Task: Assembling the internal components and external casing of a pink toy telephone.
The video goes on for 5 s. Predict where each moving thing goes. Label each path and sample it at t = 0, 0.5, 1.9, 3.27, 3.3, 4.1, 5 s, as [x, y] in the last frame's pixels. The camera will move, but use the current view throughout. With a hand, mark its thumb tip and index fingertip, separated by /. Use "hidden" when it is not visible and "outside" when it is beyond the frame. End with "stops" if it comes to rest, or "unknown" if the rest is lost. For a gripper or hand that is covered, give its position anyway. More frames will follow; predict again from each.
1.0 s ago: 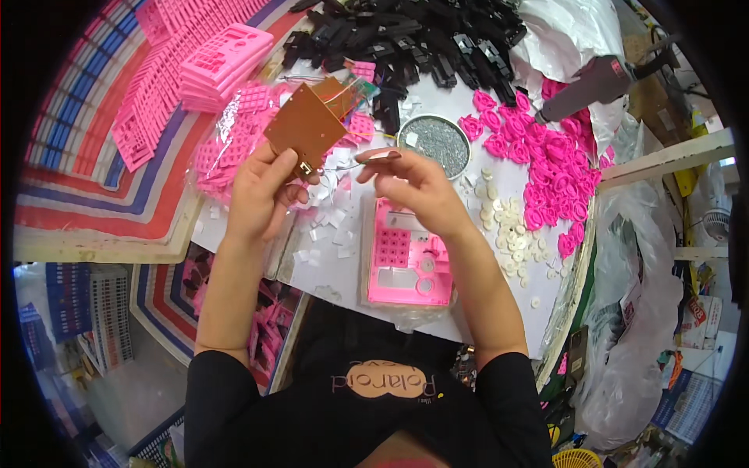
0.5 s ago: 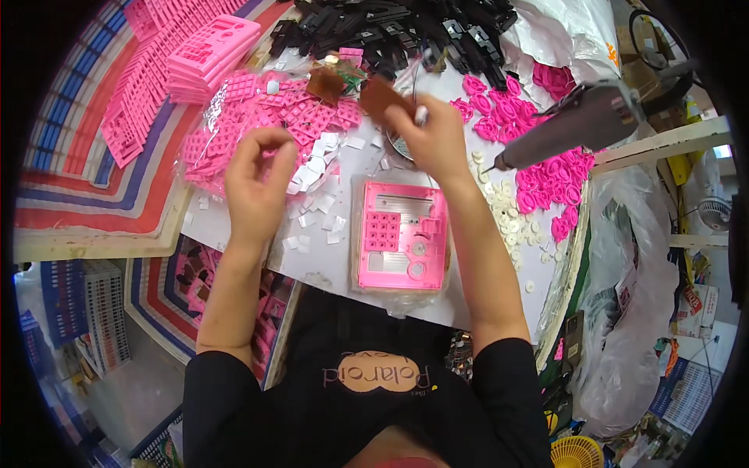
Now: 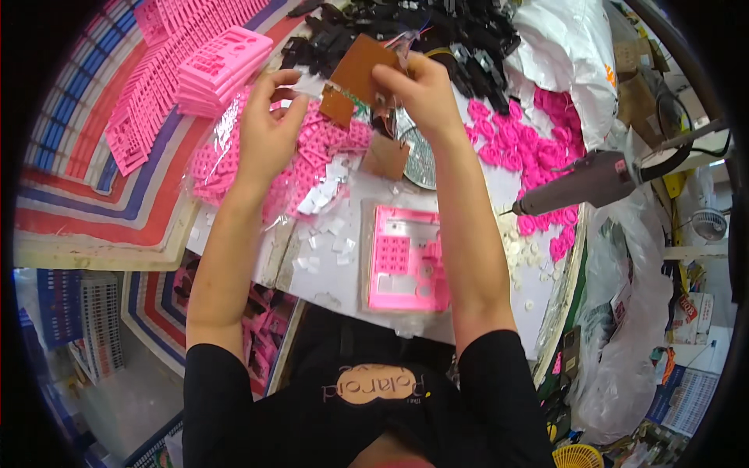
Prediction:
brown circuit board with wires: [364, 69] [344, 148] [421, 289] [427, 281] [424, 274] [399, 257] [398, 249]
left hand: [302, 92]/[299, 73] [324, 157]/[344, 150] [387, 344]/[390, 293] [382, 300]/[385, 239] [377, 290]/[378, 231] [366, 284]/[374, 256] [368, 279]/[385, 261]
right hand: [375, 75]/[377, 73] [414, 135]/[403, 142] [426, 292]/[414, 270] [432, 291]/[425, 268] [427, 282]/[421, 260] [403, 253]/[400, 231] [411, 246]/[419, 209]

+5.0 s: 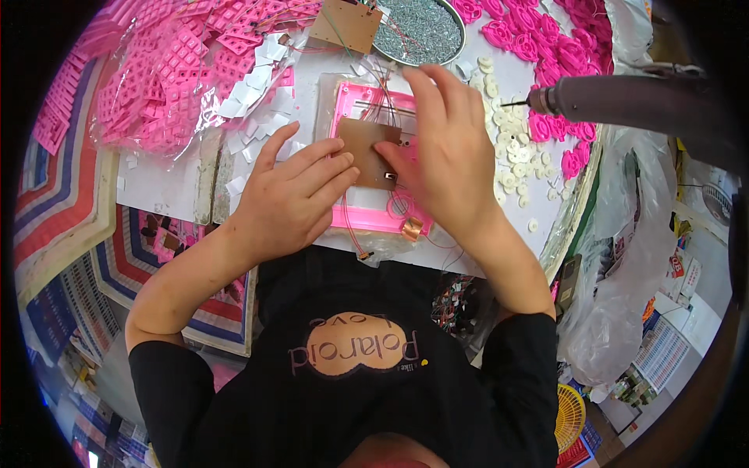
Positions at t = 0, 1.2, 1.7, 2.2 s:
dark grey electric screwdriver: [638, 105] [638, 105] [638, 105] [576, 178]
left hand: [326, 197]/[349, 171] [436, 29]/[422, 22] [350, 175]/[346, 173] [352, 182]/[346, 176]
right hand: [386, 148]/[398, 95] [358, 230]/[360, 171] [584, 194]/[613, 157] [453, 187]/[451, 101]

